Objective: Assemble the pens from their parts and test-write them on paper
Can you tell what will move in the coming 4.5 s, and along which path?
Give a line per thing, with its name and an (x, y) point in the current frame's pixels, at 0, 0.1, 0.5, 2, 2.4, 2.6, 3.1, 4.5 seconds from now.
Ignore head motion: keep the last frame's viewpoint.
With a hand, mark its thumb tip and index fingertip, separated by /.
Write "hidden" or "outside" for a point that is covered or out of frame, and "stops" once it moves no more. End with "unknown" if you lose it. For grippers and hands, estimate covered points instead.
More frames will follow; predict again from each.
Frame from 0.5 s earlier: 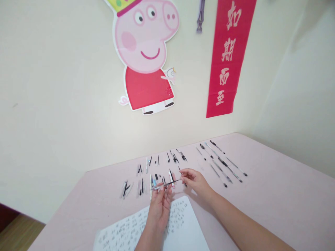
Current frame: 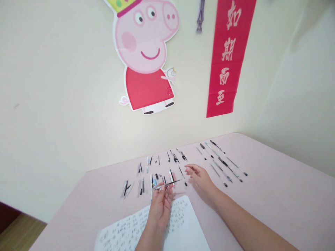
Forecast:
small clear pen end piece: hidden hidden hidden (186, 171) (185, 172) (184, 174) (181, 176) (181, 180)
right hand: (187, 169)/(184, 168) (193, 166)/(190, 165) (196, 171)/(196, 164) (184, 172)/(186, 167) (183, 173)/(186, 169) (182, 174)/(185, 170) (182, 175)/(182, 172) (177, 183)/(178, 181)

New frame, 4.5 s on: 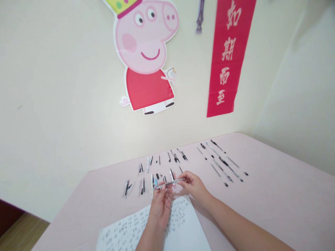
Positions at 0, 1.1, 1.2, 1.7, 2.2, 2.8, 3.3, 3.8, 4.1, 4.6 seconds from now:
right hand: (178, 182)/(179, 181) (179, 178)/(181, 187) (179, 177)/(182, 188) (180, 180)/(182, 184) (181, 176)/(182, 188) (181, 177)/(183, 188) (180, 178)/(182, 186) (180, 179)/(182, 186) (180, 178)/(184, 187) (181, 178)/(182, 185)

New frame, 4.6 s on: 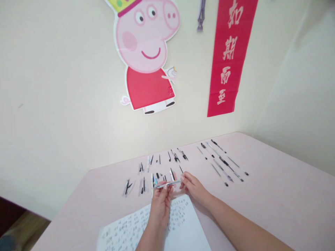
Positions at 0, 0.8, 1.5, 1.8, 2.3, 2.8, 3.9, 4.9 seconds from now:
clear gel pen with black refill: (168, 184) (168, 184) (169, 184) (168, 184) (168, 184) (168, 184) (175, 185) (196, 205)
left hand: (168, 185)/(165, 183) (168, 185)/(166, 183) (168, 184)/(167, 183) (166, 184)/(166, 183) (167, 184)/(166, 183) (167, 185)/(167, 183) (176, 190)/(171, 180) (175, 198)/(179, 187)
right hand: (181, 177)/(182, 184) (180, 177)/(184, 188) (181, 177)/(184, 188) (181, 176)/(182, 187) (180, 179)/(184, 187) (181, 179)/(184, 188) (183, 184)/(180, 184) (189, 218)/(187, 218)

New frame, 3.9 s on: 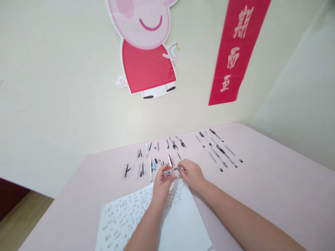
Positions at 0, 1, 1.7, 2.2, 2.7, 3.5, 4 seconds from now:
clear gel pen with black refill: (173, 169) (192, 187) (191, 188) (191, 187) (193, 185) (193, 190) (192, 189)
left hand: (174, 173)/(169, 165) (173, 181)/(176, 172) stops
right hand: (180, 169)/(178, 169) (185, 198)/(183, 198) stops

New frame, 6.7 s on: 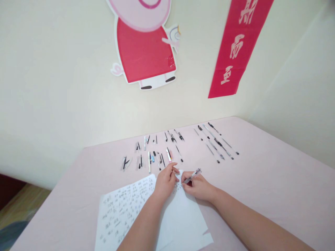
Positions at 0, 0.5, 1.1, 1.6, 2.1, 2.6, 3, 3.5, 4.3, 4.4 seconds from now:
clear gel pen with black refill: (192, 176) (191, 176) (192, 177) (198, 172) (198, 172) (190, 173) (189, 174) (189, 175) (184, 165) (184, 164)
left hand: (173, 172)/(178, 165) (173, 173)/(178, 165) (173, 173)/(178, 165) (173, 172)/(178, 165) (180, 172)/(181, 168) (190, 188)/(190, 171) (190, 189)/(191, 179) (191, 191)/(191, 180) (186, 177)/(185, 169) (185, 178)/(185, 170)
right hand: (185, 185)/(183, 186) (185, 183)/(183, 185) (185, 184)/(184, 186) (185, 171)/(183, 170) (188, 166)/(185, 167) (190, 169)/(185, 164) (189, 170)/(185, 165) (190, 172)/(184, 166) (186, 173)/(182, 169) (183, 178)/(180, 172)

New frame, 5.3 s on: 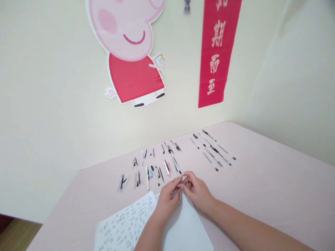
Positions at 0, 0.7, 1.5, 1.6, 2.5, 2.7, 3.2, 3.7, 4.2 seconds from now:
clear gel pen with black refill: (179, 172) (183, 164) (188, 144) stops
clear pen barrel with black grip: (176, 146) (176, 146) (176, 146) (176, 146) (176, 146) (176, 146) (173, 143) (177, 150) (179, 159)
right hand: (184, 185)/(182, 178) (187, 169)/(187, 168) (194, 149)/(193, 148) (194, 148)/(193, 148) (190, 147)/(190, 145) (182, 147)/(181, 147) (174, 148)/(171, 143) (183, 156)/(177, 150) (185, 163)/(180, 159)

